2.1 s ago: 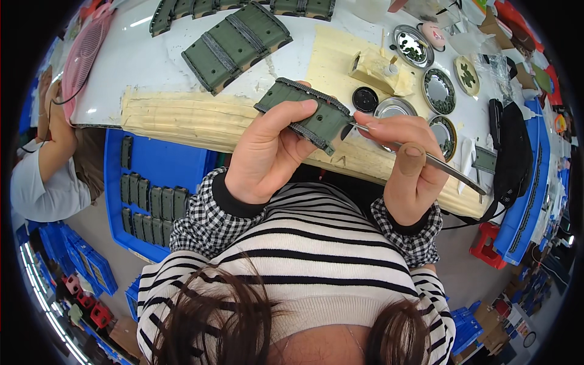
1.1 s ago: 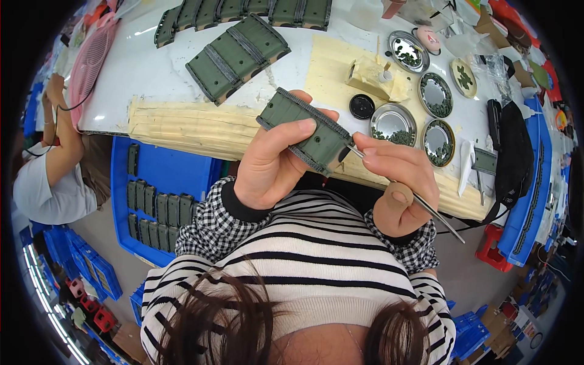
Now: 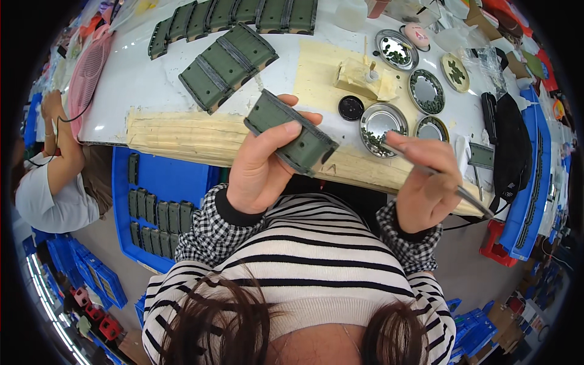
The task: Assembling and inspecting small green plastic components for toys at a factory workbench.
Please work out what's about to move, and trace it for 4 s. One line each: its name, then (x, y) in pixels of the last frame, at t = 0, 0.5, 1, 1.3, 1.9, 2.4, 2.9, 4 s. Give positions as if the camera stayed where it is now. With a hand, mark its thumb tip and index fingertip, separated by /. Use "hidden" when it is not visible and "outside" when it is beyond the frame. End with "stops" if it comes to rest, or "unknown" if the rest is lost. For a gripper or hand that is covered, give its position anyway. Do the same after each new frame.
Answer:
green camouflage toy tank hull: (291, 133) (295, 131) (332, 157) (342, 170) (341, 167) (340, 166) (321, 148) (296, 118)
metal tweezers: (440, 178) (416, 152) (424, 189) (387, 206) (412, 153) (410, 153) (428, 141) (398, 169)
left hand: (287, 126)/(291, 99) (301, 131)/(291, 93) (321, 130)/(338, 146) (328, 129)/(343, 153) (326, 129)/(337, 158) (322, 128)/(336, 157) (306, 128)/(331, 126) (296, 114)/(293, 80)
right hand: (442, 177)/(403, 147) (390, 137)/(388, 133) (378, 172)/(381, 145) (359, 177)/(351, 156) (388, 144)/(364, 141) (387, 145)/(361, 143) (407, 121)/(383, 117) (370, 157)/(351, 146)

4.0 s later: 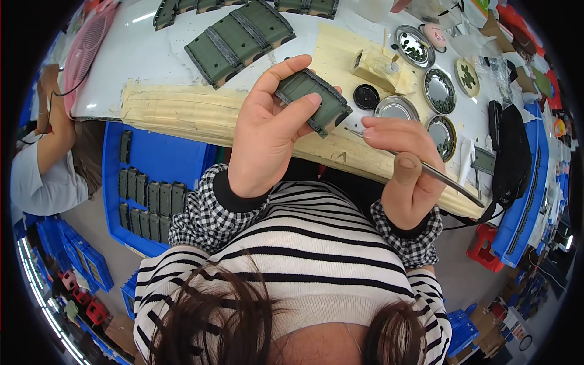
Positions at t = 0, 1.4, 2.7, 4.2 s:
green camouflage toy tank hull: (313, 100) (318, 102) (320, 106) (349, 128)
metal tweezers: (418, 163) (396, 183) (398, 183) (393, 153)
left hand: (314, 95)/(312, 61) (320, 98)/(313, 62) (321, 102)/(320, 64) (300, 87)/(346, 135)
right hand: (391, 148)/(372, 135) (349, 166)/(348, 143) (345, 175)/(347, 146) (350, 136)/(364, 115)

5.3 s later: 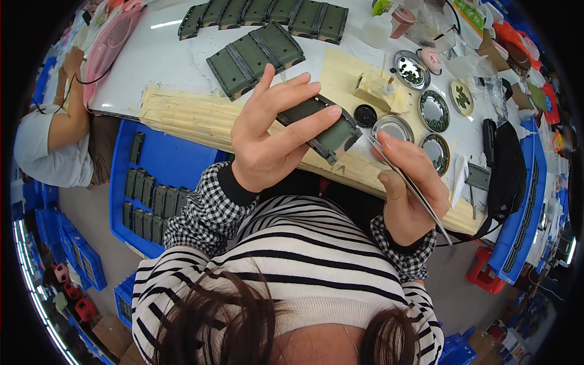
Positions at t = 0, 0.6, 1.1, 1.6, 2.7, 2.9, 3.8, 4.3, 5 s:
green camouflage toy tank hull: (321, 125) (328, 138) (326, 142) (324, 136) (327, 143) (336, 147) (327, 146) (341, 151) (333, 148)
metal tweezers: (411, 186) (412, 189) (411, 192) (411, 186) (452, 119) (441, 112) (459, 136) (408, 173) (371, 197)
left hand: (298, 127)/(332, 110) (308, 139)/(337, 122) (311, 138)/(324, 119) (301, 139)/(329, 117) (314, 110)/(350, 108) (315, 112)/(354, 115) (328, 131)/(333, 103) (345, 134)/(357, 141) (341, 137)/(343, 153)
right hand: (372, 171)/(383, 144) (379, 175)/(373, 154) (374, 172)/(369, 156) (379, 165)/(370, 149) (449, 122)/(450, 119) (435, 119)/(440, 120) (425, 125)/(426, 109) (355, 152)/(362, 140) (357, 159)/(360, 142)

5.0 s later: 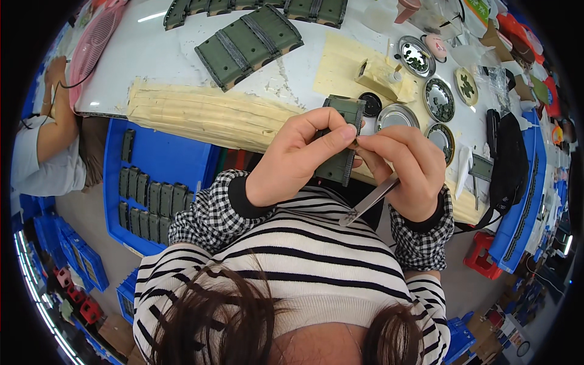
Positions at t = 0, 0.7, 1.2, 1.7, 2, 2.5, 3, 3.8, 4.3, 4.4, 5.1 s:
green camouflage toy tank hull: (338, 141) (346, 137) (349, 144) (347, 144) (345, 136) (335, 138) (335, 145) (335, 141) (329, 148) (323, 143) (325, 141)
metal tweezers: (379, 193) (388, 161) (378, 167) (374, 174) (391, 187) (451, 159) (449, 143) (460, 165) (371, 190) (359, 190) (361, 167)
left hand: (347, 130)/(349, 146) (346, 153)/(342, 87) (346, 158)/(354, 105) (346, 160)/(352, 107) (345, 152)/(348, 96) (340, 151)/(346, 101) (340, 155)/(344, 105) (336, 149)/(307, 76) (329, 139)/(341, 147) (324, 138)/(336, 146) (331, 150)/(325, 85)
right hand: (363, 152)/(368, 135) (389, 127)/(391, 113) (390, 135)/(389, 118) (383, 140)/(385, 116) (387, 139)/(395, 118) (445, 159)/(449, 153) (448, 147)/(447, 138) (450, 154)/(455, 149) (348, 153)/(352, 137) (344, 153)/(346, 137) (356, 127)/(358, 115)

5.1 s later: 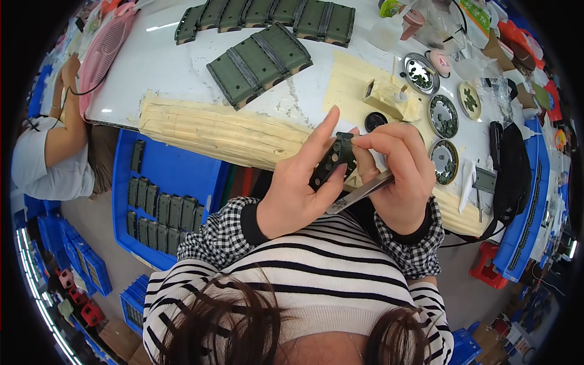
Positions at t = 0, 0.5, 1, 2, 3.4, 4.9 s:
metal tweezers: (369, 187) (356, 190) (359, 197) (463, 178) (460, 178) (440, 167)
thin wooden glue stick: (404, 90) (404, 90) (404, 90) (408, 117) (403, 115) (409, 89)
left hand: (339, 169)/(334, 107) (335, 180)/(347, 117) (341, 169)/(352, 117) (324, 135)/(356, 122) (337, 167)/(346, 118) (304, 125)/(353, 136)
right hand: (363, 148)/(366, 138) (360, 151)/(361, 138) (357, 149)/(356, 136) (421, 119)/(418, 108) (422, 116)/(421, 109) (433, 119)/(430, 95)

